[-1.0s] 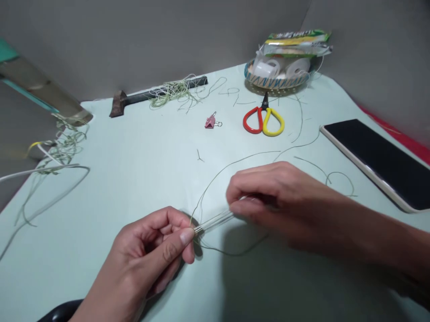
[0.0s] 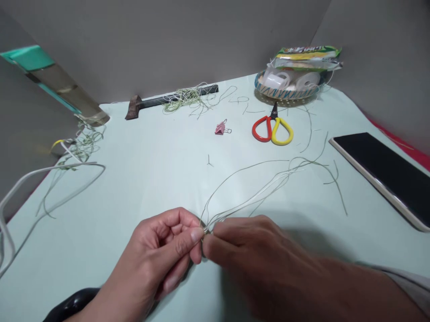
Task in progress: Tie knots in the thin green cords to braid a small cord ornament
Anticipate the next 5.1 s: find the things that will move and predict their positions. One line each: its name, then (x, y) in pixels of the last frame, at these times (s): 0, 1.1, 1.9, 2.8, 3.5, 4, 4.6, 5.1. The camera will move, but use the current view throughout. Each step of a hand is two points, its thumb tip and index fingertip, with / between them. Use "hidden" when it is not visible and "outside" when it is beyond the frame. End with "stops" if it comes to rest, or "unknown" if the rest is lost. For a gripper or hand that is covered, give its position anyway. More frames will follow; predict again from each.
green and white braided cord bundle: (205, 231) (206, 241) (205, 236) (202, 236) (199, 228) (195, 224) (197, 244) (202, 231)
left hand: (206, 223)/(201, 249) (207, 236)/(200, 259) (207, 230)/(197, 256) (203, 223)/(195, 248) (201, 217)/(195, 242) (196, 219)/(193, 237) (206, 229)/(195, 248) (207, 225)/(198, 244)
right hand: (248, 271)/(222, 279) (222, 203)/(219, 213) (223, 214)/(221, 235) (238, 236)/(263, 253) (226, 250)/(230, 270) (215, 282)/(206, 303) (224, 233)/(221, 260) (212, 223)/(211, 244)

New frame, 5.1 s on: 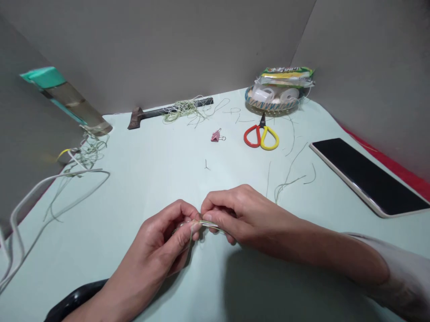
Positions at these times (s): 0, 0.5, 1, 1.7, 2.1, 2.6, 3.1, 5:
green and white braided cord bundle: (202, 223) (203, 221) (204, 220) (206, 220) (204, 220) (203, 222) (202, 222) (194, 218)
left hand: (206, 217)/(199, 234) (205, 216)/(201, 231) (207, 214)/(202, 227) (208, 216)/(202, 225) (204, 218)/(200, 221) (206, 220)/(201, 223) (207, 224)/(198, 227) (197, 209)/(191, 227)
right hand: (210, 216)/(210, 233) (211, 221)/(208, 234) (212, 225)/(211, 239) (216, 222)/(213, 234) (217, 222)/(215, 233) (213, 221)/(214, 231) (220, 225)/(212, 232) outside

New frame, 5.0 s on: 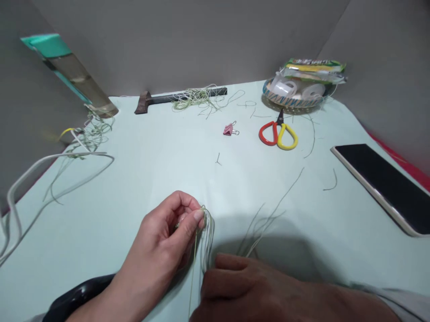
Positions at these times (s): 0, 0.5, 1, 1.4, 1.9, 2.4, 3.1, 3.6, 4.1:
green and white braided cord bundle: (204, 215) (187, 221) (199, 217) (200, 223) (204, 224) (208, 226) stops
left hand: (209, 206)/(200, 224) (196, 202)/(190, 219) (194, 210)/(192, 223) (191, 215)/(194, 224) (193, 221)/(197, 231) (194, 227)/(204, 236) (196, 215)/(199, 227) (201, 218)/(204, 231) (201, 216)/(201, 228)

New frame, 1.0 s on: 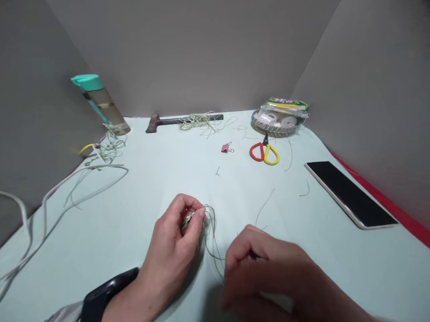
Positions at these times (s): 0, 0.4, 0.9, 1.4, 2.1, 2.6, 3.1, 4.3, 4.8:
green and white braided cord bundle: (207, 213) (209, 215) (212, 217) (214, 219) (214, 216) (217, 218) (216, 217) (215, 214) (217, 209)
left hand: (203, 208)/(202, 217) (201, 212)/(203, 219) (203, 216)/(207, 222) (204, 220)/(212, 225) (205, 212)/(207, 221) (208, 215)/(210, 224) (208, 213)/(208, 222) (216, 209)/(212, 225) (218, 205)/(217, 217)

